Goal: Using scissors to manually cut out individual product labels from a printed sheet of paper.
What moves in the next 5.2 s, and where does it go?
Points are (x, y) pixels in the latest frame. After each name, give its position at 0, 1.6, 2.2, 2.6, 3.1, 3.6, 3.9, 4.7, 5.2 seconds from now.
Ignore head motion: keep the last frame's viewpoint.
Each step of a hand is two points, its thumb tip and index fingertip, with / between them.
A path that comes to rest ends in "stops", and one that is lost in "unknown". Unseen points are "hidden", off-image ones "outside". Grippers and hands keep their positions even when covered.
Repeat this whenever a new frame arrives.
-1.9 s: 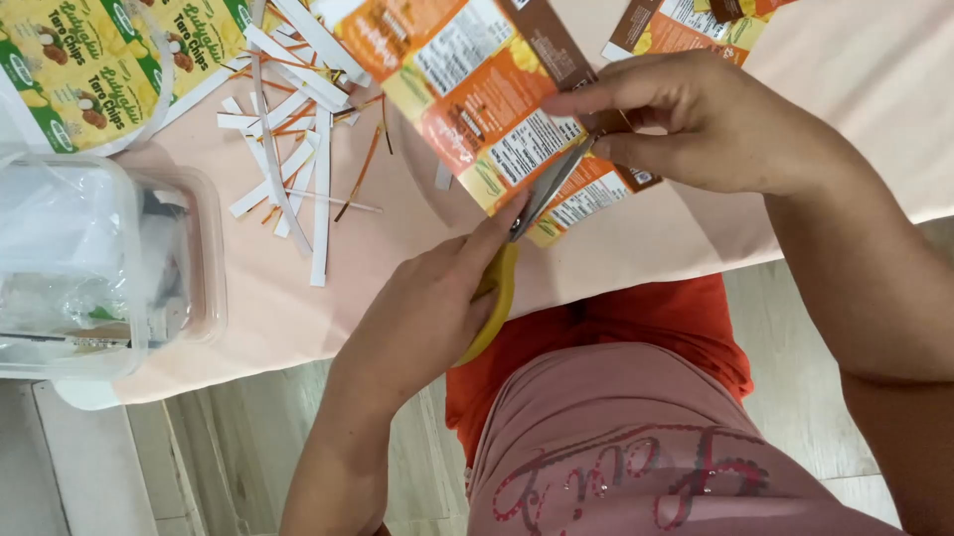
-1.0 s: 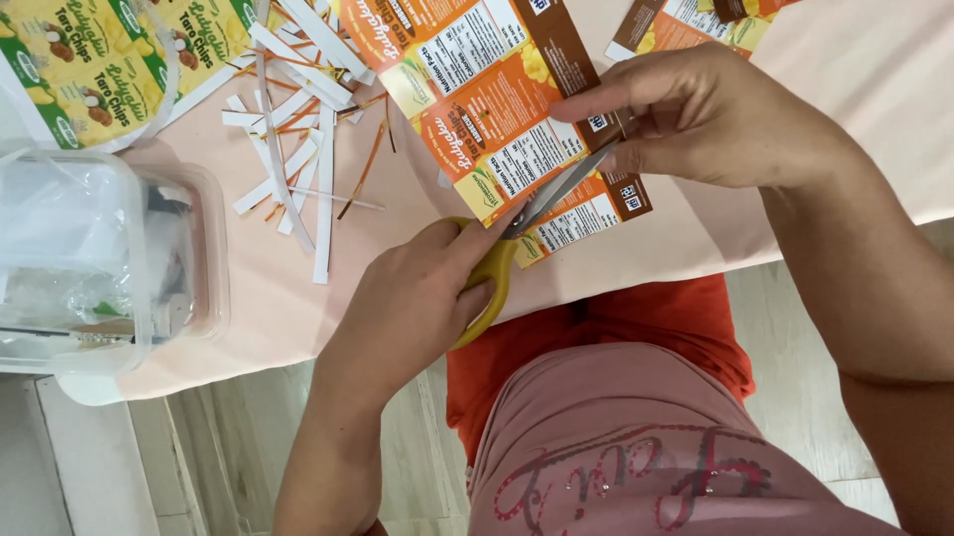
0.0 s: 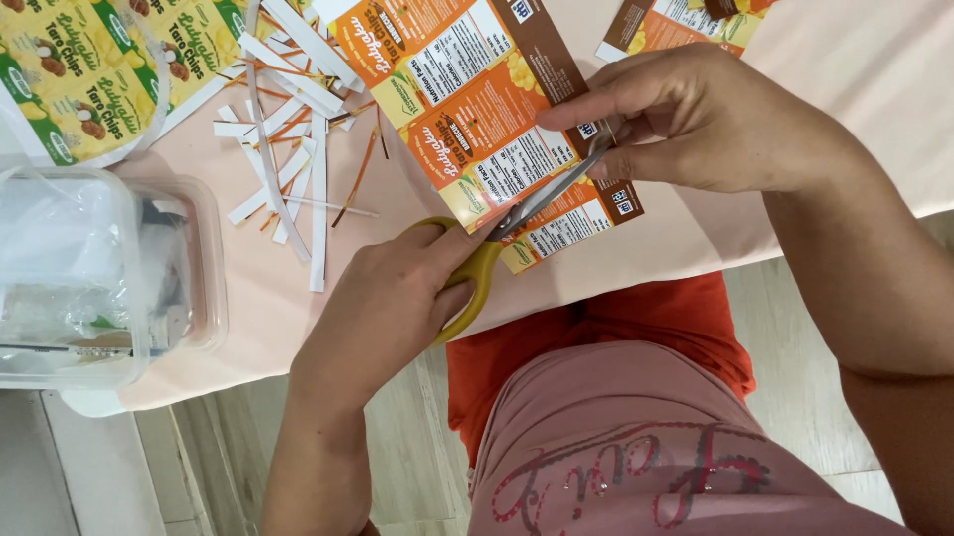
yellow-handled scissors: (489, 246) (428, 217) (448, 146) (500, 182) (565, 222) (561, 223) (558, 218) (550, 214) (546, 215)
orange label sheet: (462, 89) hidden (640, 94) (698, 74) (745, 47) (740, 54) (748, 47) (711, 48) (701, 57)
left hand: (457, 288)/(490, 235) (467, 245)/(424, 173) (508, 164)/(432, 103) (546, 211)/(494, 128) (585, 258)/(532, 167) (580, 257)/(533, 169) (572, 252)/(530, 173) (573, 250)/(532, 178) (566, 247)/(528, 178)
right hand: (594, 178)/(543, 117) outside (553, 200)/(564, 163) (580, 131)/(601, 95) (610, 83)/(639, 41) (607, 91)/(636, 46) (607, 86)/(621, 57) (578, 103)/(591, 68) (567, 113)/(582, 71)

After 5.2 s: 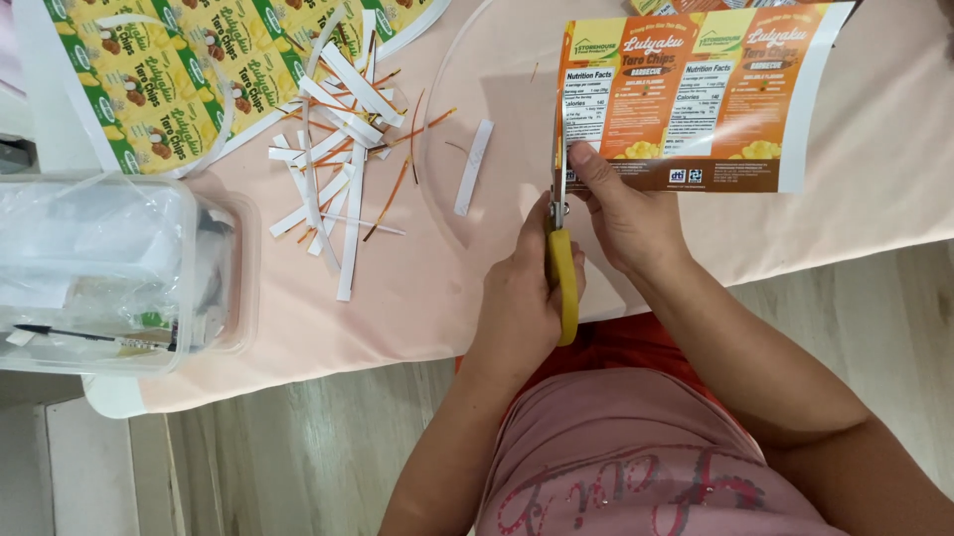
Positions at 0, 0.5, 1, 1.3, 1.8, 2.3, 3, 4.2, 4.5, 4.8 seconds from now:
yellow-handled scissors: (559, 229) (548, 224) (544, 218) (541, 217) (521, 207) (432, 168) (435, 197) (544, 260) stops
orange label sheet: (689, 101) (667, 125) (653, 134) (648, 135) (627, 137) (626, 120) (504, 127) (554, 121) stops
left hand: (576, 256)/(543, 199) (579, 252)/(536, 193) (572, 246)/(529, 187) (568, 244)/(528, 188) (550, 234)/(523, 191) (467, 181)/(441, 149) (481, 184)/(446, 174) (565, 286)/(521, 218) (566, 284)/(528, 218) (565, 283)/(529, 217)
right hand: (578, 143)/(591, 112) (549, 161)/(576, 137) (545, 174)/(569, 152) (537, 172)/(561, 159) (516, 181)/(545, 170) (532, 177)/(549, 161) (559, 190)/(635, 98) (573, 179)/(620, 107) stops

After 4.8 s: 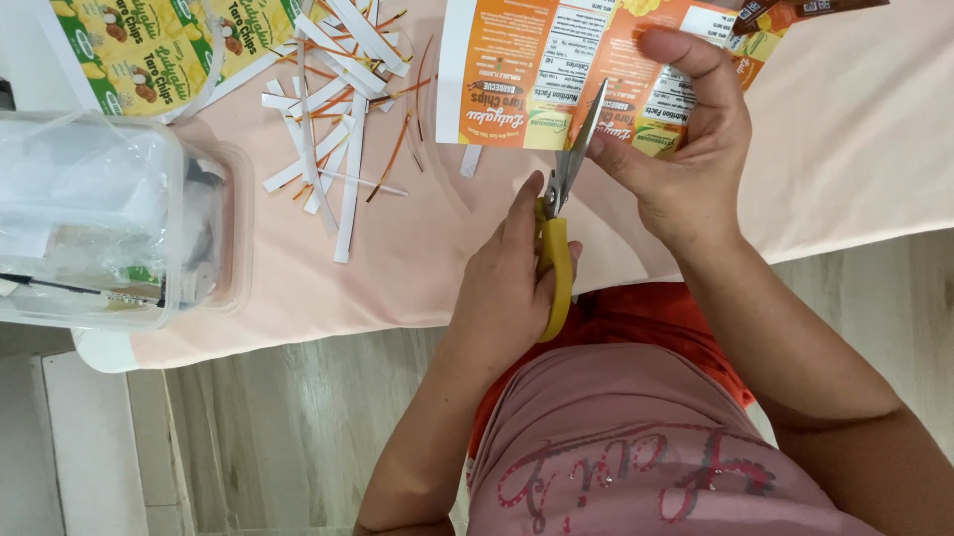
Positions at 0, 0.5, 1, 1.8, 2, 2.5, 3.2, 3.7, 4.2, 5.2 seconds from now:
yellow-handled scissors: (553, 220) (550, 221) (550, 221) (547, 209) (550, 208) (551, 203) (544, 181) (535, 220) (511, 222) (402, 150)
orange label sheet: (574, 67) (570, 63) (572, 58) (557, 77) (556, 76) (542, 107) (523, 115) (509, 121) (482, 116) outside
orange taro chips label: hidden hidden hidden hidden hidden hidden hidden (622, 173) (580, 199) (582, 39)
left hand: (574, 251)/(539, 178) (566, 250)/(538, 182) (567, 253)/(542, 188) (569, 239)/(545, 189) (572, 239)/(551, 192) (576, 220)/(554, 232) (561, 214)/(542, 238) (512, 252)/(512, 237) (491, 253)/(475, 255) (444, 168)/(412, 114)
right hand: (584, 137)/(651, 47) (583, 136)/(645, 49) (580, 135)/(640, 49) (567, 156)/(612, 70) (567, 155)/(608, 73) (563, 169)/(603, 86) (565, 178)/(588, 103) (625, 111)/(571, 83) (586, 149)/(564, 101) outside

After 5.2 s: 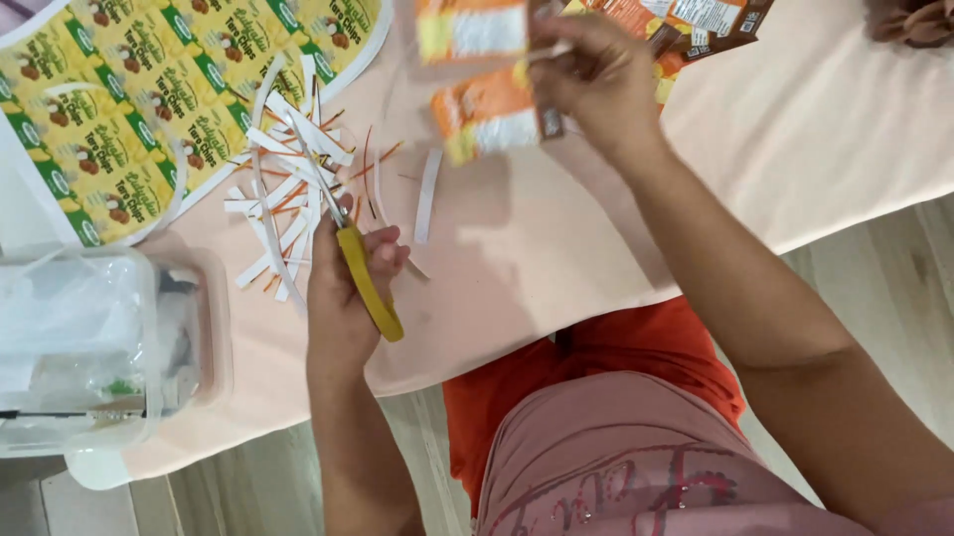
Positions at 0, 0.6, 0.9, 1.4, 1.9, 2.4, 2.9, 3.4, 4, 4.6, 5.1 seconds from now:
yellow-handled scissors: (349, 235) (431, 181) (457, 147) (525, 179) (526, 194) (522, 195) (520, 198) (520, 201) (511, 197) (501, 189) (498, 190)
orange label sheet: (477, 27) (474, 99) (535, 129) (602, 52) (594, 63) (588, 63) (588, 57) (586, 54) (576, 63) (553, 85) (551, 86)
orange taro chips label: (495, 113) (632, 18) stops
left hand: (388, 246)/(355, 200) (469, 184)/(409, 147) (491, 166)/(436, 105) (557, 204)/(494, 142) (555, 221)/(492, 158) (547, 222)/(491, 159) (545, 223)/(490, 162) (549, 228)/(498, 168) (542, 219)/(488, 162) (532, 214)/(476, 160) (528, 216)/(474, 162)
right hand: (545, 66)/(538, 32) (519, 140)/(553, 92) (502, 170)/(511, 134) (561, 72)/(570, 60) (557, 79)/(555, 65) (546, 88)/(549, 73) (544, 92)/(550, 72) (541, 93)/(550, 71) (518, 106)/(521, 94) (503, 140)/(512, 124) (502, 143)/(509, 123)

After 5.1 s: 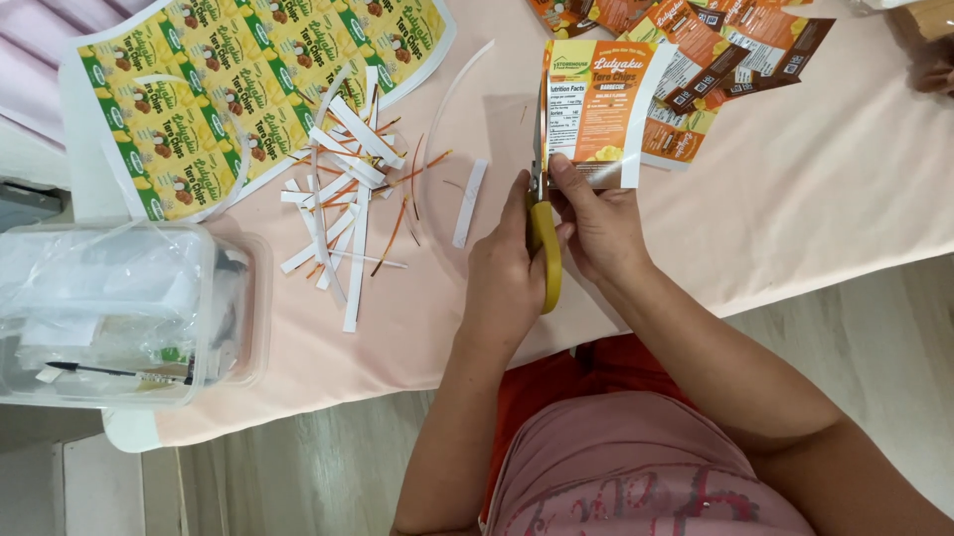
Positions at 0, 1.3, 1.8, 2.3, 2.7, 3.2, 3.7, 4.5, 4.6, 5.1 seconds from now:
yellow-handled scissors: (541, 203) (428, 204) (434, 196) (475, 183) (547, 233) (557, 232) (553, 231) (551, 230) (551, 229) (543, 219)
orange label sheet: (599, 112) (553, 134) (535, 191) (536, 149) (606, 88) (604, 103) (599, 102) (605, 86) (606, 85) (585, 93)
left hand: (569, 229)/(521, 175) (444, 197)/(445, 186) (480, 206)/(443, 175) (515, 196)/(486, 168) (576, 257)/(539, 201) (586, 256)/(534, 197) (581, 255)/(533, 197) (576, 251)/(543, 204) (575, 251)/(544, 203) (571, 242)/(536, 199)
right hand: (549, 160)/(556, 143) (527, 180)/(537, 166) (570, 191)/(546, 156) (544, 190)/(547, 136) (583, 133)/(612, 72) (565, 156)/(615, 100) (563, 157)/(609, 101) (561, 154)/(605, 97) (562, 154)/(603, 96) (554, 170)/(582, 112)

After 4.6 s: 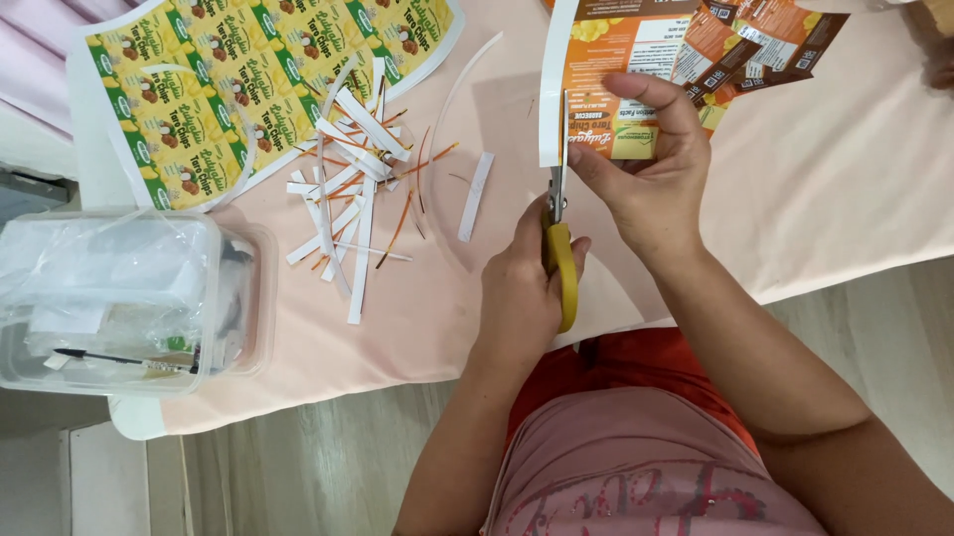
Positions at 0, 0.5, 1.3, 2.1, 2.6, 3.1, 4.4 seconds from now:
yellow-handled scissors: (558, 223) (549, 213) (540, 204) (535, 195) (525, 189) (474, 147) (481, 96)
orange label sheet: (616, 77) (595, 85) (580, 103) (568, 115) (556, 125) (708, 11) hidden
orange label with white border: (664, 121) (664, 121) (664, 121) (664, 121) (664, 121) (664, 121) (565, 74)
white paper strip: hidden hidden (521, 117) (510, 131) (501, 143) hidden hidden
left hand: (581, 246)/(551, 197) (578, 236)/(543, 192) (584, 221)/(547, 200) (571, 214)/(539, 198) (561, 201)/(539, 190) (493, 142)/(486, 128) (518, 91)/(511, 86)
right hand: (570, 147)/(613, 88) (562, 163)/(591, 104) (545, 176)/(577, 116) (536, 183)/(563, 129) (526, 194)/(545, 140) (671, 48)/outside (574, 153)/(554, 130)

